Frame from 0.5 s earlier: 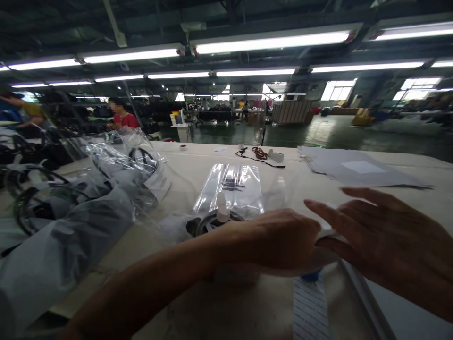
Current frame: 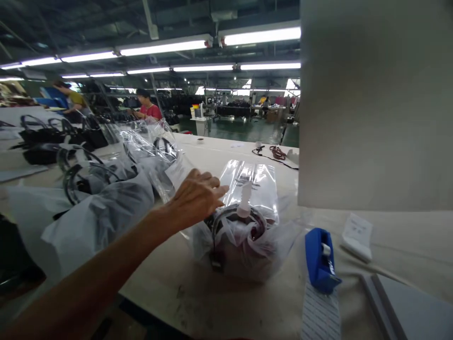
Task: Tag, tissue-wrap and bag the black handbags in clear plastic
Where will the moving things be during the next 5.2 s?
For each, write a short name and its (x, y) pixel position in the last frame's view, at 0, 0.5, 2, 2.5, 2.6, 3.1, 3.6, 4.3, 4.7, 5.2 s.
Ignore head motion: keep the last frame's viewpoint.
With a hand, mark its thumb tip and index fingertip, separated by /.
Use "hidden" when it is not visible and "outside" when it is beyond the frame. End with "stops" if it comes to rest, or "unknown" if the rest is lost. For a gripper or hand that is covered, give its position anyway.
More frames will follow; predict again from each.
grey cardboard sheet: (318, 217) (208, 133) hidden hidden (275, 242) (282, 275) (279, 276) (256, 260) (241, 254) (240, 250)
tissue-wrapped handbag in clear plastic bag: (239, 241) (246, 251) (229, 249) (231, 250) (232, 244) (248, 240) (244, 238) (240, 243) (234, 240) (233, 238)
left hand: (221, 204)/(223, 194) (212, 250)/(222, 253) (172, 224)/(158, 222) (197, 201)/(190, 214) (201, 192)/(201, 204) (215, 257)/(215, 261) (216, 252)/(217, 258) (220, 241)/(218, 240) (221, 229)/(213, 235) (212, 225)/(210, 229)

